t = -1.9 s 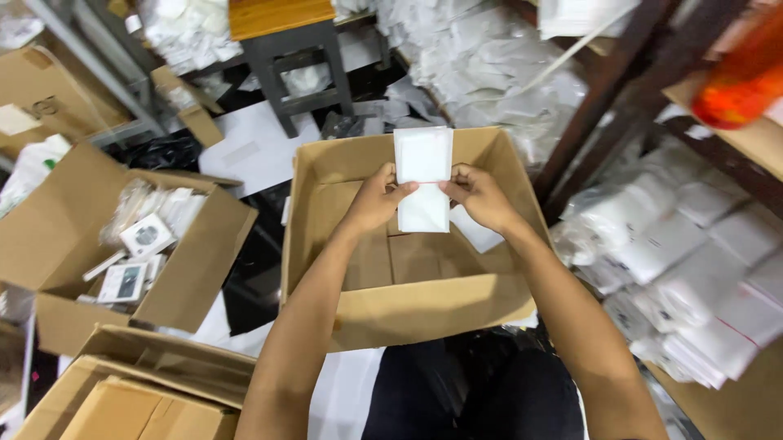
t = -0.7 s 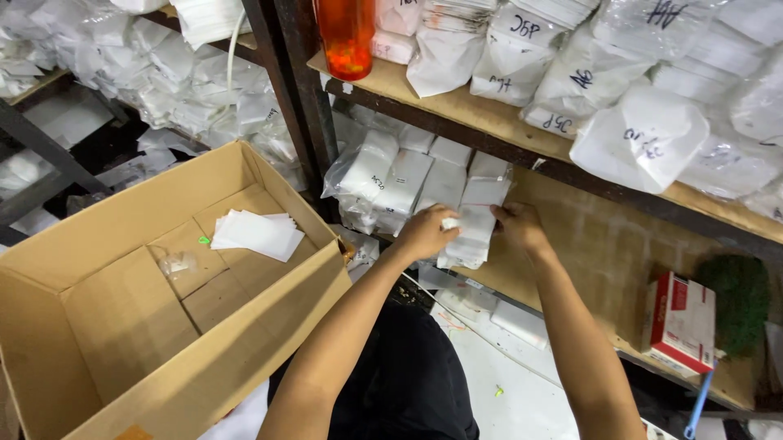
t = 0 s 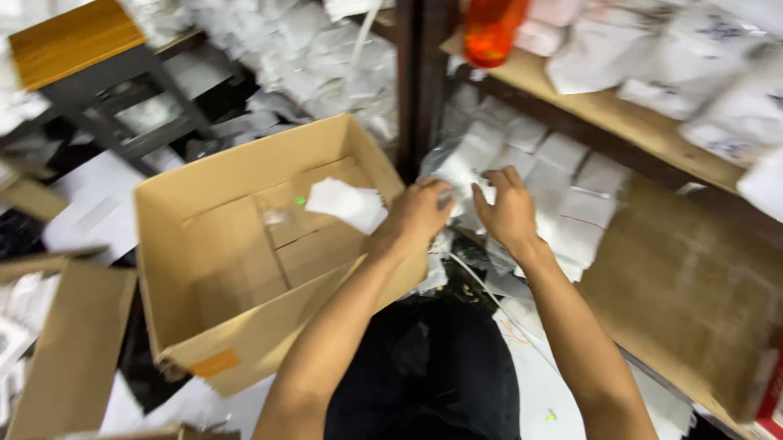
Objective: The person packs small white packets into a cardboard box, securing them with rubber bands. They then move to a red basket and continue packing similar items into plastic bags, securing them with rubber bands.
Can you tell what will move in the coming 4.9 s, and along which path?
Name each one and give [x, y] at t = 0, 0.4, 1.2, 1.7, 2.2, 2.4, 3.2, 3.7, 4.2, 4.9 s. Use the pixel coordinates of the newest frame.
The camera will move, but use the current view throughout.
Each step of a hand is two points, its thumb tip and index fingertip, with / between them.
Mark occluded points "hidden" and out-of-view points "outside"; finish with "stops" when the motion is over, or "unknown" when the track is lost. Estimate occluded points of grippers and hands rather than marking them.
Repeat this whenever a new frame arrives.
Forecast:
stack of white packets: [346, 203] [346, 203] [333, 209] [336, 210] [321, 197] [266, 192] [236, 210] [260, 236] [282, 263] [267, 264]
green rubber band: hidden hidden hidden hidden hidden hidden hidden hidden [298, 188] [254, 208]
left hand: [452, 201]/[450, 191] [275, 208]/[272, 202] [268, 234]/[265, 233] [270, 237]/[267, 240] [266, 229]/[255, 216] [272, 209]/[246, 195] [236, 210]/[235, 202] [274, 221]/[259, 211] [293, 259]/[287, 243] [255, 218]/[255, 211]
right hand: [474, 189]/[484, 178] [302, 206]/[303, 197] [333, 227]/[344, 182] [334, 227]/[349, 182] [316, 195]/[329, 180] [290, 189]/[286, 179] [274, 206]/[264, 193] [282, 194]/[294, 194] [296, 195]/[296, 193] [258, 206]/[254, 204]

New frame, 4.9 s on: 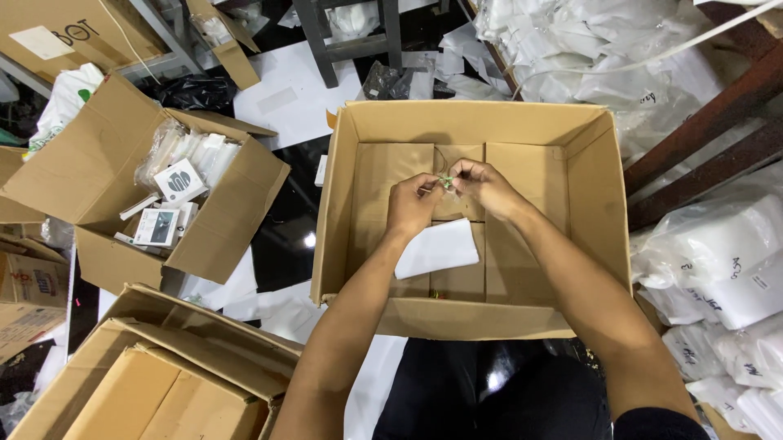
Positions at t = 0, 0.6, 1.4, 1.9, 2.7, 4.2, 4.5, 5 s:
stack of white packets: [437, 248] [437, 248] [445, 238] [471, 213] [485, 187] outside outside outside
green rubber band: [447, 182] [459, 186] [448, 212] [462, 216] [485, 195] outside outside outside
left hand: [442, 192]/[444, 184] [452, 202]/[452, 196] [438, 254]/[438, 206] [447, 232]/[458, 218] [492, 207]/[469, 176] outside [777, 428]/outside [621, 307]/[625, 293]
right hand: [452, 182]/[450, 179] [471, 176]/[462, 176] [458, 230]/[448, 211] [469, 225]/[468, 201] [511, 182]/[515, 186] outside outside [632, 285]/[643, 275]

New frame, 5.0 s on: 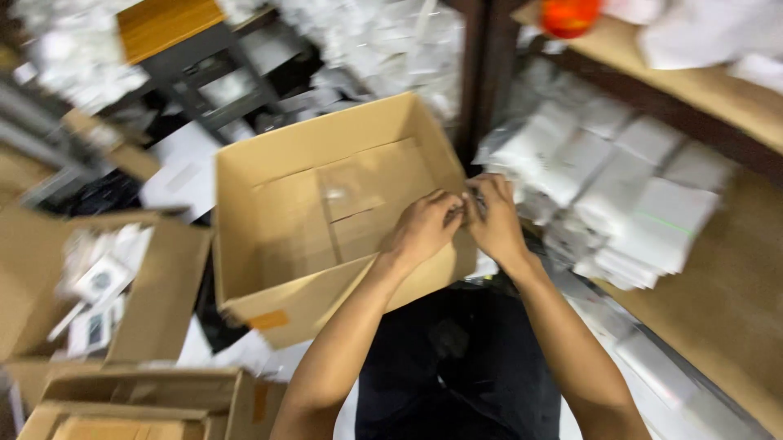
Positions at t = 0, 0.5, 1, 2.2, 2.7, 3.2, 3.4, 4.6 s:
large open cardboard box: [343, 220] [348, 207] [346, 206] [72, 376] outside outside outside outside
left hand: [458, 216]/[460, 205] [326, 290]/[325, 288] [314, 309]/[298, 287] outside outside outside outside [389, 310]/[362, 263]
right hand: [464, 198]/[465, 186] [365, 288]/[365, 269] [362, 287]/[366, 265] outside outside outside outside [392, 312]/[369, 255]

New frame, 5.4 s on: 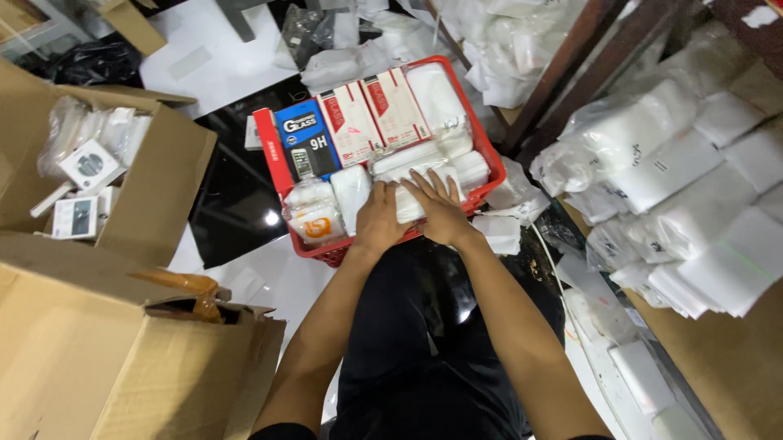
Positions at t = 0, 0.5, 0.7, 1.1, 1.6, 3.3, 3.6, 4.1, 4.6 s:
clear plastic bag of white packets: [418, 196] [418, 196] [418, 196] [418, 196] [418, 196] [418, 205] [424, 211] [426, 198] [425, 194]
left hand: [409, 223]/[396, 183] [410, 224]/[394, 185] [400, 225]/[392, 186] [401, 227]/[391, 189] [394, 227]/[383, 181] [371, 251]/[376, 205] [384, 242]/[379, 200] [385, 228]/[375, 207] [368, 230]/[358, 223]
right hand: [420, 229]/[404, 181] [414, 229]/[404, 182] [419, 230]/[404, 184] [420, 224]/[410, 182] [420, 215]/[418, 171] unknown

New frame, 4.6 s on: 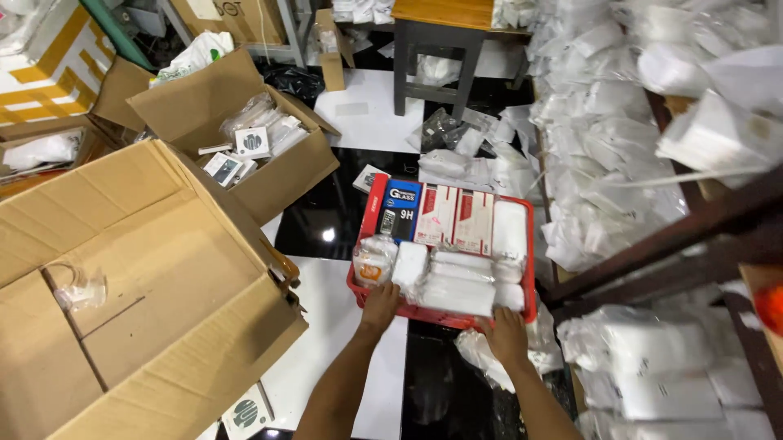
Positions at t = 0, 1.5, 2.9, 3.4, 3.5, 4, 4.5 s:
red plastic basket of goods: [447, 251] [429, 392] [418, 404] [418, 402] [418, 401] [417, 405] [407, 426]
clear plastic bag of white packets: [456, 295] outside outside outside stops
left hand: [401, 297]/[397, 288] outside outside outside outside outside outside
right hand: [479, 319]/[494, 309] outside outside outside outside outside outside

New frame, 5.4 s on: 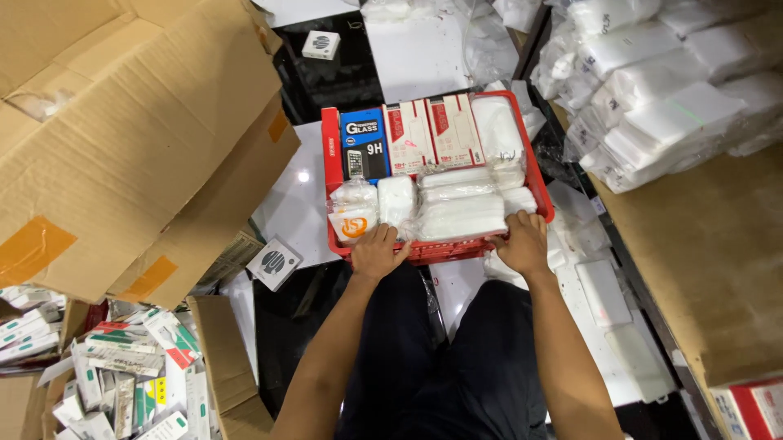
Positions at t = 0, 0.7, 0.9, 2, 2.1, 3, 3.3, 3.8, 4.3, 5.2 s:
clear plastic bag of white packets: [460, 218] [460, 218] [461, 219] [454, 212] [451, 211] [457, 190] [450, 192] [527, 185] [693, 211] [670, 182]
left hand: [413, 240]/[391, 240] [412, 240]/[392, 239] [416, 245]/[396, 225] [418, 219]/[425, 223] [424, 212]/[432, 217] [463, 187]/[430, 164] [449, 186]/[429, 168] [531, 173]/[508, 149] [656, 232]/[648, 200] [633, 195]/[615, 186]
right hand: [488, 240]/[506, 226] [489, 240]/[506, 226] [481, 242]/[508, 208] [456, 239]/[454, 192] [455, 237]/[455, 189] [466, 187]/[478, 170] [462, 195]/[470, 170] [535, 187]/[551, 170] [715, 208]/[712, 224] [658, 192]/[688, 187]

